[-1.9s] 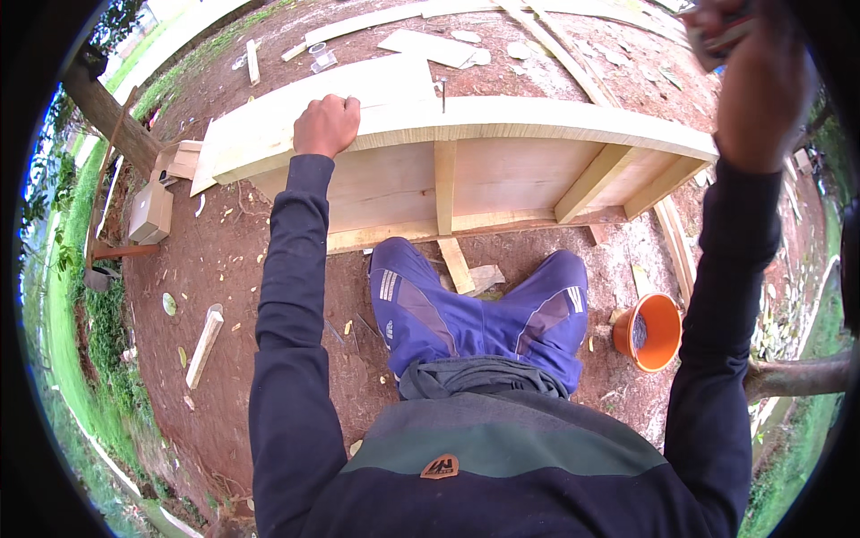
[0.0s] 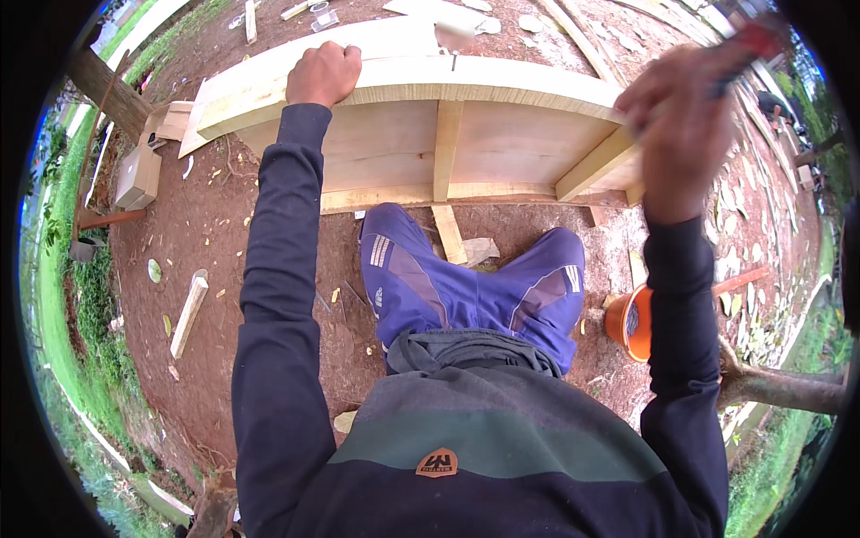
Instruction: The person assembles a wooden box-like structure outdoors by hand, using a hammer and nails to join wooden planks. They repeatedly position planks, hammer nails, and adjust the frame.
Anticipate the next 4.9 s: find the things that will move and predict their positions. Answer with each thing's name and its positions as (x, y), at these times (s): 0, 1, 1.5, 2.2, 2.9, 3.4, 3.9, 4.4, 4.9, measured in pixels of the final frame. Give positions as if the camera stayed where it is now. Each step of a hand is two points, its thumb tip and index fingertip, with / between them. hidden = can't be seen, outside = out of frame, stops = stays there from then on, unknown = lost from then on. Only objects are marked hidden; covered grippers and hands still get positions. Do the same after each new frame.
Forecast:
claw hammer with red and blue handle: (742, 51) (522, 114) (529, 106) (734, 112) (475, 228) (356, 297) (324, 352) stops
wooden frame with plywood backing: (457, 134) (457, 134) (457, 134) (457, 134) (457, 134) (457, 134) (457, 134) (442, 139) (404, 193)
left hand: (357, 46)/(344, 61) (353, 50)/(339, 62) (351, 53)/(336, 66) (349, 48)/(336, 61) (376, 227)/(376, 223) (355, 290)/(359, 286) (301, 332)/(298, 337) (226, 293)/(214, 294) (212, 307)/(205, 297)
right hand: (654, 98)/(670, 105) (631, 128)/(631, 126) (609, 127)/(608, 148) (662, 95)/(666, 105) (505, 273)/(512, 276) (383, 265)/(369, 237) (531, 61)/(551, 36) (543, 62)/(555, 45) (541, 89)/(566, 74)

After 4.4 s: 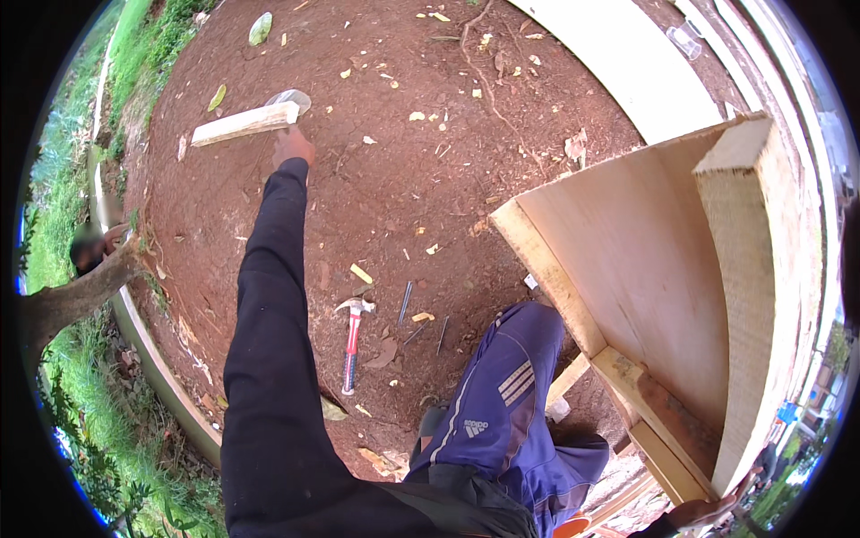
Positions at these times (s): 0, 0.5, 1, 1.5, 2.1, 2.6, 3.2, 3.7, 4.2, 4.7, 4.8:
wooden frame with plywood backing: (665, 363) (594, 350) (660, 386) (655, 360) (641, 355) (670, 396) (673, 414) (668, 408) (667, 418) (662, 418) (662, 425)
short square wooden beam: (245, 124) (241, 121) (356, 211) (412, 296) stops
small flat wooden plank: (568, 378) (568, 378) (568, 378) (568, 378) (568, 378) (568, 378) (568, 378) (555, 356) (527, 328) (553, 340) (553, 340)
left hand: (304, 142)/(291, 128) (277, 128)/(280, 111) (367, 234)/(383, 197) outside outside (785, 213)/(768, 167) (762, 340)/(761, 295) (753, 386)/(764, 336) (752, 421)/(761, 369) (723, 422)/(734, 370) (724, 422)/(734, 369)
right hand: (737, 498)/(755, 471) (714, 516)/(732, 491) (722, 475)/(738, 471) (704, 497)/(705, 510) (707, 498)/(707, 487) (705, 512)/(705, 504) (697, 509)/(702, 487) (520, 365)/(538, 366) (500, 327)/(499, 328) (515, 361)/(522, 356) (539, 395)/(548, 390)

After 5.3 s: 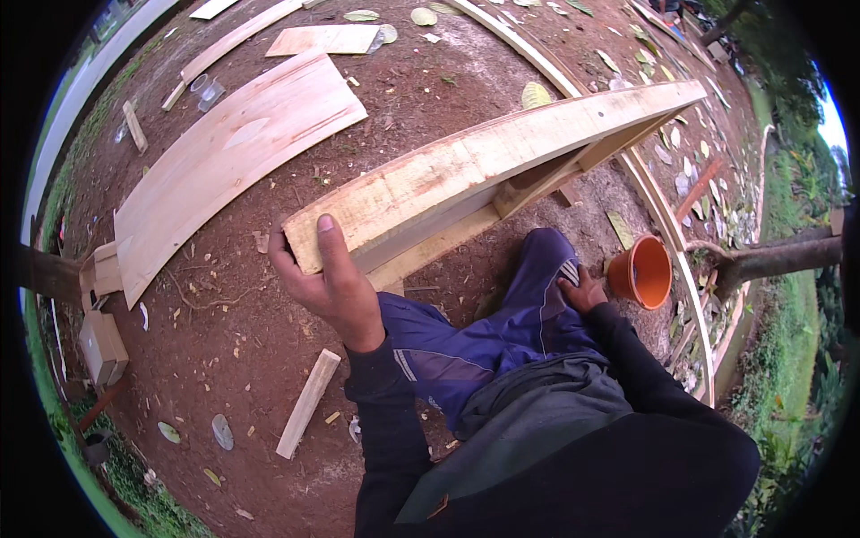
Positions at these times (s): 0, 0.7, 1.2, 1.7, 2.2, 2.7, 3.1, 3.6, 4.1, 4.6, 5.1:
wooden frame with plywood backing: (517, 168) (558, 175) (550, 165) (581, 172) (569, 171) (562, 170) (560, 169) (547, 198) (524, 200) (506, 207) (521, 213)
short square wooden beam: (308, 403) (308, 403) (308, 403) (308, 403) (308, 403) (308, 403) (308, 403) (308, 403) (308, 403) (306, 408) (267, 451)
left hand: (321, 222)/(297, 216) (298, 231)/(265, 229) (258, 251)/(264, 221) (265, 261)/(265, 241) (264, 260)/(263, 236) unknown
right hand: (561, 282)/(583, 265) (496, 350)/(501, 345) (601, 192)/(610, 168) (638, 112)/(648, 90) (585, 117)/(589, 99) (595, 116)/(594, 104) (597, 99)/(595, 90) (602, 96)/(597, 82) (480, 137)/(483, 110) (499, 126)/(498, 109) (483, 139)/(485, 113)

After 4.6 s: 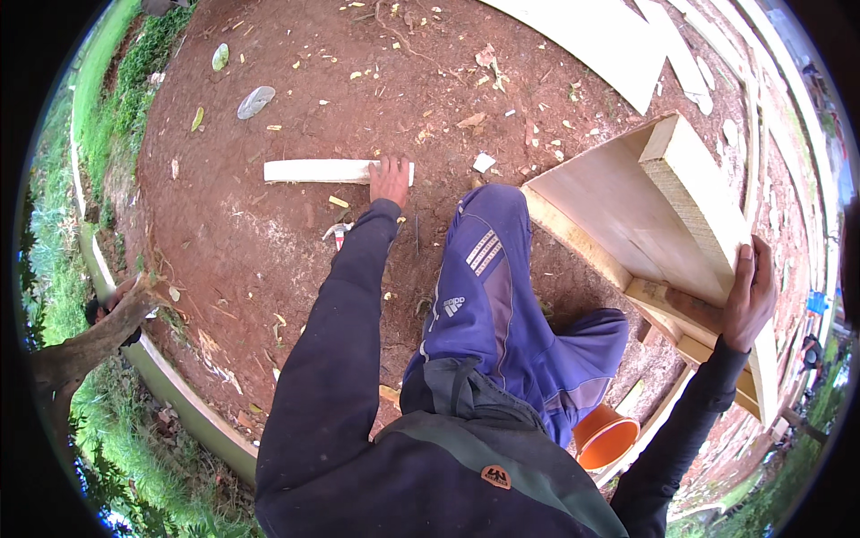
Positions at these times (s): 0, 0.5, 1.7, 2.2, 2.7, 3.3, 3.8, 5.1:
wooden frame with plywood backing: (679, 282) (671, 279) (674, 272) (681, 280) (683, 276) (687, 273) (684, 264) (679, 261)
short square wooden beam: (339, 171) (275, 149) (620, 220) (613, 223) (622, 232) (597, 207) (588, 191) (585, 166)
left hand: (399, 182)/(401, 160) (292, 161)/(268, 134) (604, 178)/(566, 95) (590, 181)/(564, 145) (622, 179)/(588, 125) (611, 148)/(579, 117) (612, 135)/(582, 110) (417, 22)/outside
right hand: (748, 248)/(750, 240) (740, 238)/(748, 231) (731, 223)/(738, 223) (732, 218)/(733, 227) (732, 221)/(739, 224) (730, 212)/(735, 223) (739, 203)/(742, 205) (742, 193)/(741, 200)

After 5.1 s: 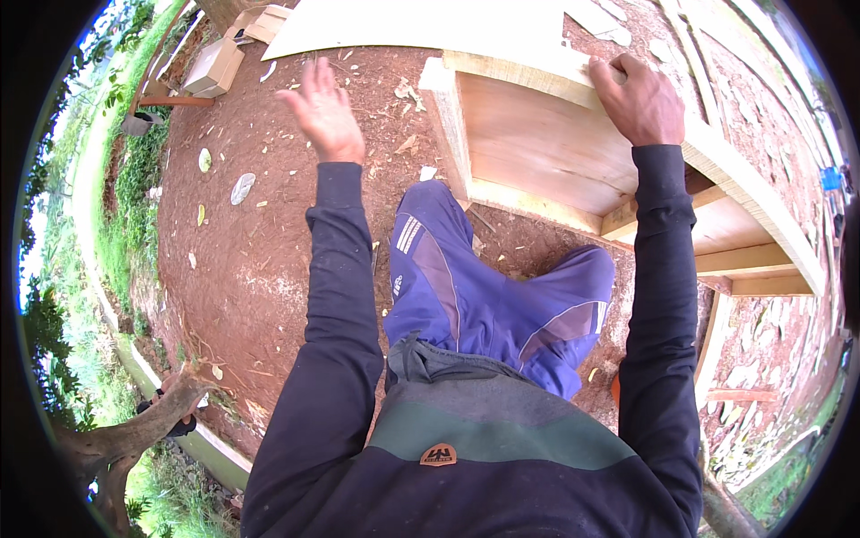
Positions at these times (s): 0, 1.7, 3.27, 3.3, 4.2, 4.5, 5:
claw hammer with red and blue handle: (333, 281) (333, 281) (333, 281) (333, 281) (341, 297) (343, 303) (341, 285)
wooden frame with plywood backing: (638, 182) (652, 197) (640, 195) stops
short square wooden beam: (450, 128) (453, 151) (464, 148) stops
left hand: (274, 99)/(310, 63) (385, 73)/(444, 57) (377, 64)/(387, 46) (373, 65)/(383, 47) (366, 124)/(389, 121) (340, 264)/(335, 270) (364, 301)/(362, 309)
right hand: (597, 64)/(618, 75) (593, 90)/(615, 95) (596, 325)/(602, 328) (588, 328)/(594, 331) (636, 216)/(646, 200) (626, 91)/(638, 80) (644, 101)/(653, 91)

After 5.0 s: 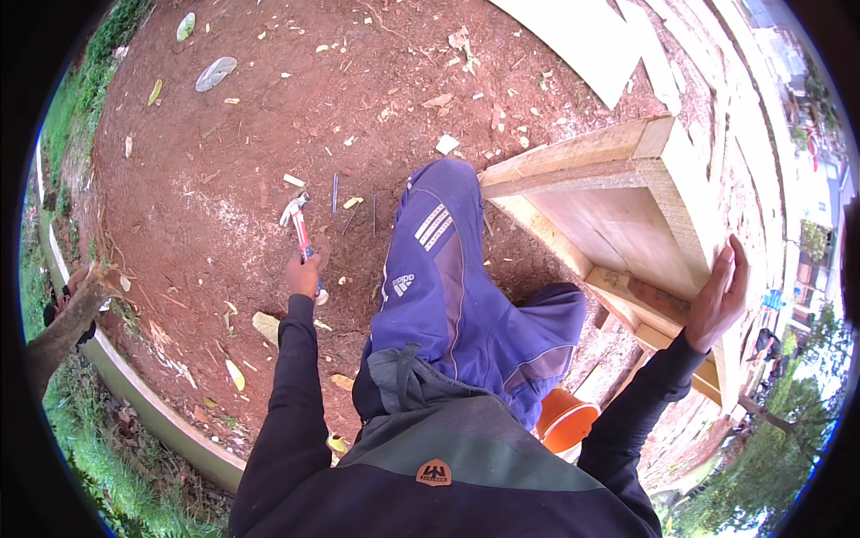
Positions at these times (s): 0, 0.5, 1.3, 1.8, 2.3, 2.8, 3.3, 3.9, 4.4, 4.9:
claw hammer with red and blue handle: (302, 238) (567, 267) (723, 111) (679, 101) (684, 93) (603, 323) (632, 284) (730, 160) (697, 134) (701, 270)
left hand: (318, 257)/(312, 264) (533, 325)/(527, 293) (589, 178)/(585, 123) (590, 189)/(592, 137) (592, 190)/(590, 135) (608, 199)/(603, 141) (608, 209)/(601, 150) (599, 193)/(613, 121) (605, 204)/(618, 130) (601, 202)/(617, 137)
right hand: (731, 251)/(734, 238) (519, 325)/(537, 281) (766, 188)/(769, 154) (752, 133)/(721, 78) (753, 190)/(745, 147) (615, 328)/(637, 306) (638, 306)/(655, 288) (763, 233)/(761, 217) (756, 184)/(755, 170) (716, 314)/(729, 266)

